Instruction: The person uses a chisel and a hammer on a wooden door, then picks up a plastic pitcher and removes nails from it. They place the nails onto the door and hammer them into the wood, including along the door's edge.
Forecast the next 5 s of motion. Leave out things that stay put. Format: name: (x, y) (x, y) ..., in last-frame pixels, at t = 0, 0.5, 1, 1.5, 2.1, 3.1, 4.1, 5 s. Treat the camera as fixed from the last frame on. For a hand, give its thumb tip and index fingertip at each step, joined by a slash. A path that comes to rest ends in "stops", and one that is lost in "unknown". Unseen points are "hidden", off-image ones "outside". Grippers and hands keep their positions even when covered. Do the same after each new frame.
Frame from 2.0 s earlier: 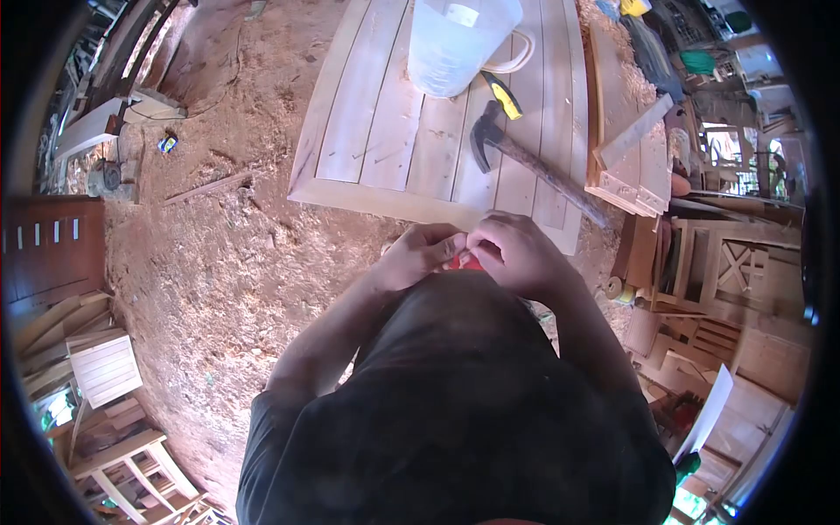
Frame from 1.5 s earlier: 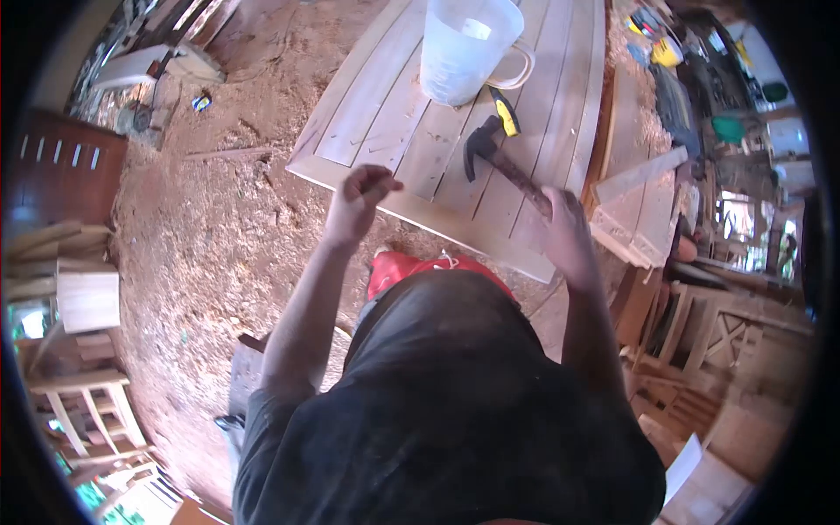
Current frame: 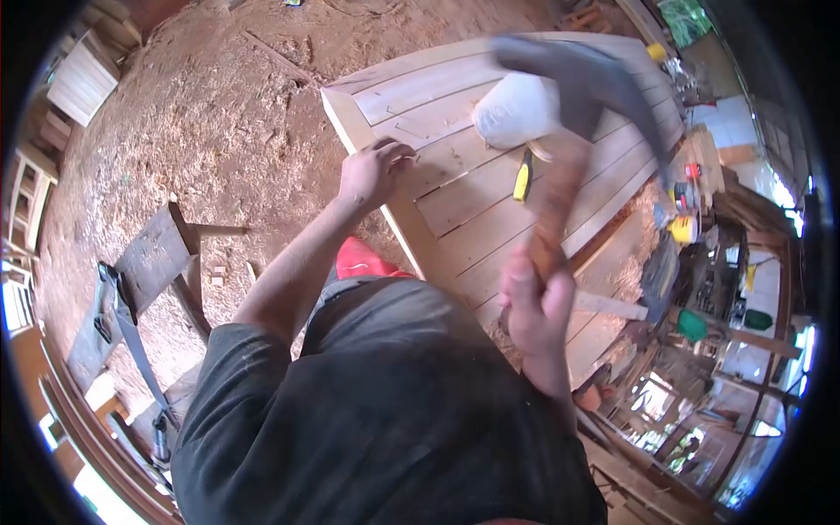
claw hammer with wooden handle: (562, 184) (557, 161) (529, 162) (497, 176) (452, 207) (485, 261) (504, 267) (643, 320)
thin steel nail: hidden hidden hidden hidden hidden (414, 279) (446, 200) (449, 206)
left hand: (406, 163)/(402, 153) (389, 173)/(390, 178) (389, 170)/(386, 183) (388, 168)/(385, 182) (392, 183)/(386, 198) (402, 280)/(411, 279) (441, 199)/(437, 194) (393, 206)/(388, 197)
right hand: (508, 257)/(506, 264) (502, 249)/(507, 258) (487, 250)/(495, 256) (463, 250)/(473, 256) (430, 268)/(440, 270) (419, 292)/(430, 294) (496, 322)/(502, 323) (546, 313)/(537, 318)

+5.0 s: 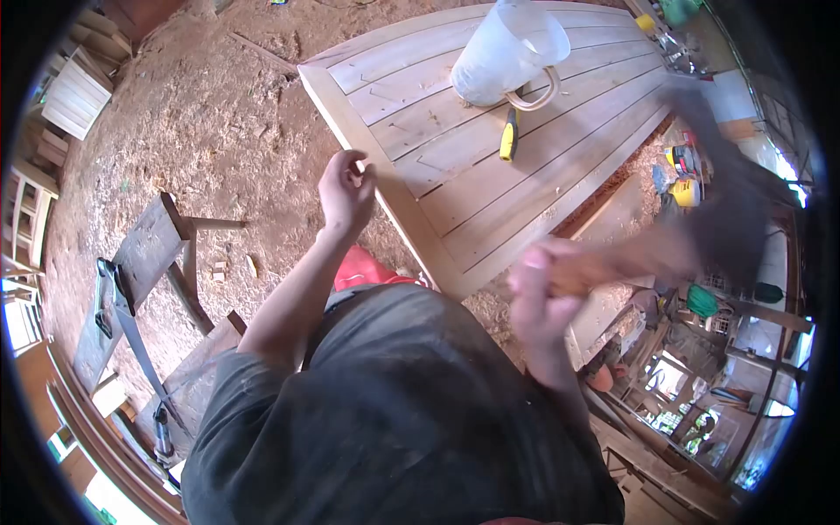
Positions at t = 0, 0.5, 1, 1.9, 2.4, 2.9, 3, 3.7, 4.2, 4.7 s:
claw hammer with wooden handle: (643, 256) (612, 233) (466, 192) (494, 223) (523, 249) (486, 249) (513, 239) (659, 315) (570, 247) (491, 243)
thin steel nail: hidden hidden (446, 228) (449, 258) (443, 192) (441, 194) (443, 194) (449, 201) stops
thin steel nail: hidden hidden hidden hidden hidden hidden hidden hidden (364, 201) (398, 214)
left hand: (369, 168)/(364, 160) (369, 234)/(375, 226) (434, 225)/(450, 222) (446, 258)/(452, 250) (442, 197)/(443, 191) (438, 200)/(441, 193) (437, 199)/(441, 191) (353, 220)/(357, 211) (354, 199)/(356, 194) (404, 226)/(403, 226)
right hand: (526, 251)/(520, 261) (500, 242)/(506, 251) (444, 262)/(461, 245) (473, 285)/(485, 283) (499, 305)/(505, 309) (487, 300)/(497, 307) (499, 302)/(505, 308) (542, 300)/(545, 304) (504, 296)/(510, 300) (484, 293)/(493, 290)

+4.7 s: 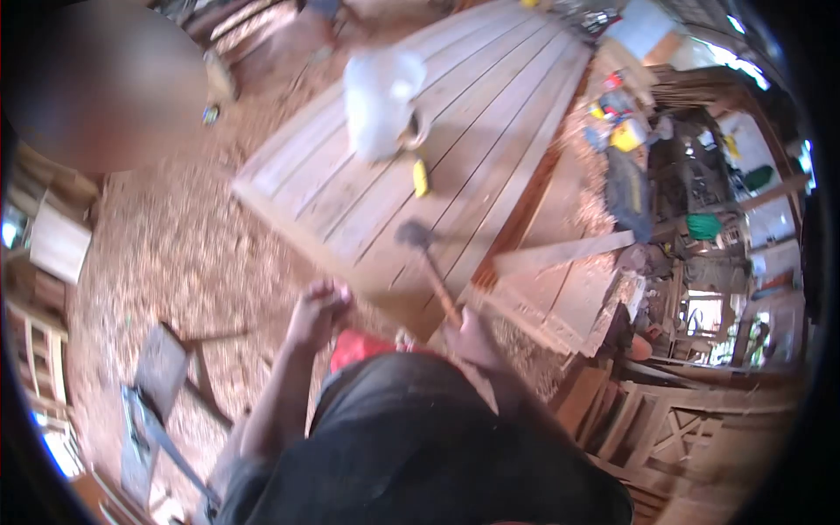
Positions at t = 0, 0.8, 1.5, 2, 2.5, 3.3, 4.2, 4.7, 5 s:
claw hammer with wooden handle: (436, 276) (444, 276) (481, 297) (453, 304) (493, 288) (497, 280) (465, 295) stops
thin steel nail: (331, 282) (382, 283) (411, 280) (403, 280) (407, 291) (404, 282) (415, 280) hidden hidden
left hand: (343, 290)/(343, 291) (375, 286)/(375, 280) (402, 282)/(404, 275) (400, 286)/(402, 277) (342, 282)/(333, 291) (410, 300)/(402, 271) (407, 279)/(402, 273) (428, 230)/(418, 228) (415, 91)/(397, 99)
right hand: (445, 322)/(456, 316) (453, 319)/(458, 313) (480, 330)/(484, 329) (469, 335)/(479, 331) (488, 331)/(495, 330) (484, 329)/(490, 329) (470, 329)/(479, 325) stops

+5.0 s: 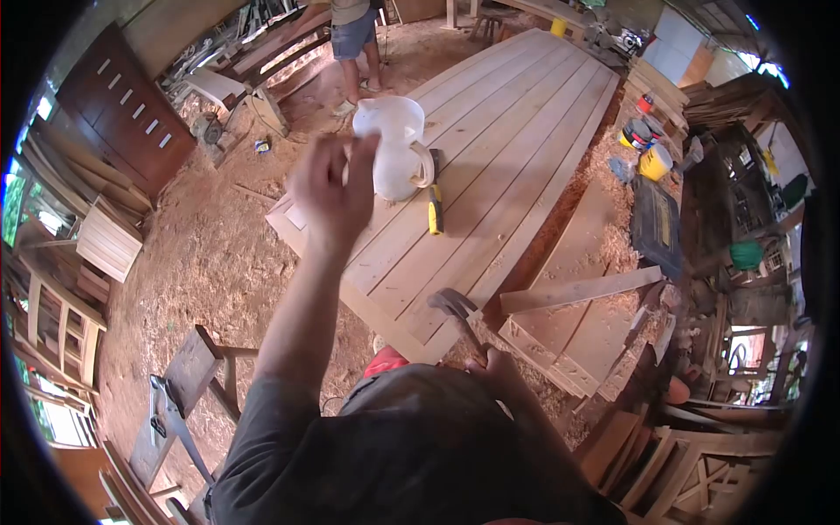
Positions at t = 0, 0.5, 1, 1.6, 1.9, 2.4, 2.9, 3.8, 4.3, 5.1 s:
claw hammer with wooden handle: (466, 332) (466, 332) (465, 330) (466, 331) (472, 329) (462, 332) (466, 332) (478, 348) (472, 334) (448, 332)
thin steel nail: hidden hidden hidden hidden hidden (383, 222) (388, 296) (409, 310) (411, 308) (417, 316)
left hand: (376, 144)/(363, 152) (394, 280)/(398, 268) (345, 114)/(349, 93) (379, 174)/(381, 167) (382, 174)/(381, 169) (371, 224)/(380, 218) (380, 306)/(385, 293) (404, 315)/(407, 308) (409, 313)/(408, 308) (361, 300)/(347, 301)
right hand: (469, 363)/(478, 356) (469, 362)/(477, 361) (468, 363)/(476, 358) (466, 363)/(476, 362) (468, 362)/(479, 358) (459, 365)/(470, 361) (464, 362)/(473, 360) (473, 379)/(486, 379) (463, 373)/(475, 374) (458, 364)/(469, 366)

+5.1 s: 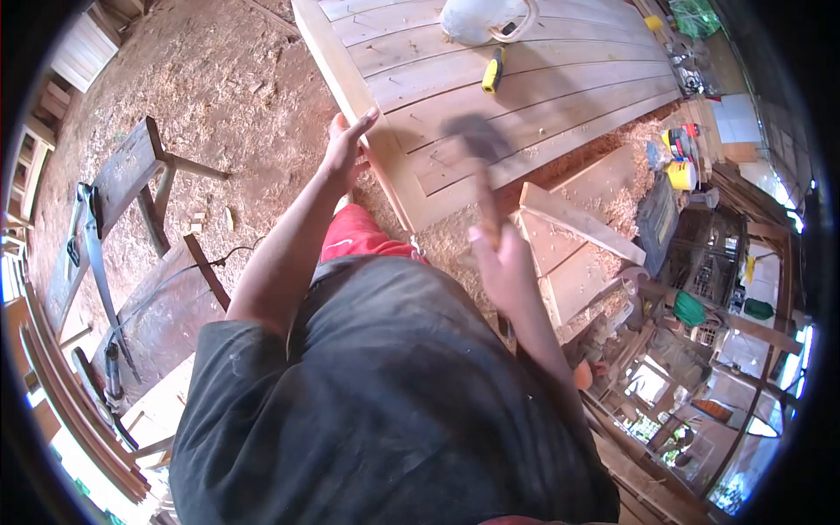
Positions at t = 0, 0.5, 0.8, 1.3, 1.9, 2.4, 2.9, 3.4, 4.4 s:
claw hammer with wooden handle: (484, 190) (530, 186) (662, 208) (633, 203) (608, 303) (516, 248) (449, 206) (469, 203) (493, 206)
left hand: (374, 118)/(346, 119) (383, 118)/(360, 114) (360, 105)/(361, 108) (327, 85)/(364, 90) (330, 86)/(360, 88) stops
right hand: (483, 232)/(489, 242) (501, 235)/(507, 237) (558, 233)/(552, 246) (514, 217)/(506, 239) (495, 230)/(501, 242) (458, 232)/(458, 245) (441, 237)/(446, 244) (449, 239)/(455, 242) (456, 243)/(462, 257)

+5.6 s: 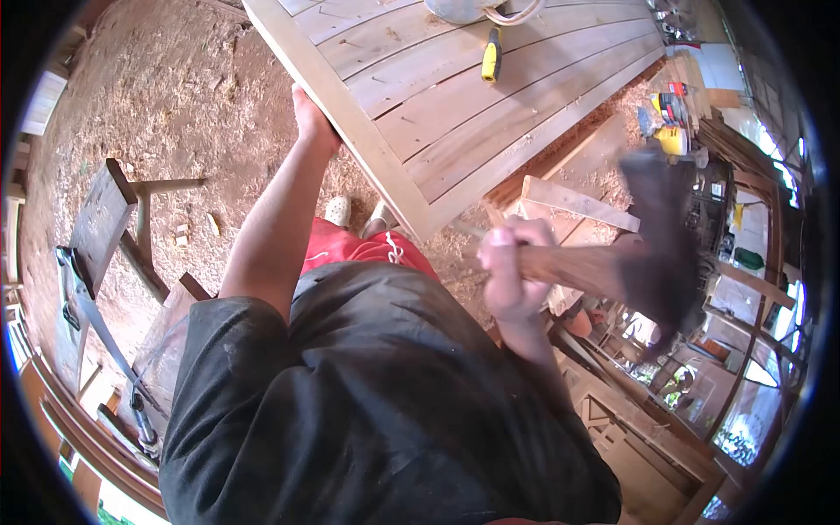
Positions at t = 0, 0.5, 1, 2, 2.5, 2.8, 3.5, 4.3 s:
claw hammer with wooden handle: (591, 269) (497, 204) (646, 247) (523, 176) (648, 161) (441, 126) (457, 103) (463, 91)
right hand: (491, 225)/(490, 254) (454, 223)/(457, 239) (519, 214)/(497, 224) (462, 192)/(467, 202) (519, 157)/(530, 160) (439, 173)/(450, 182) (444, 163)/(455, 172) (436, 140)/(445, 154)

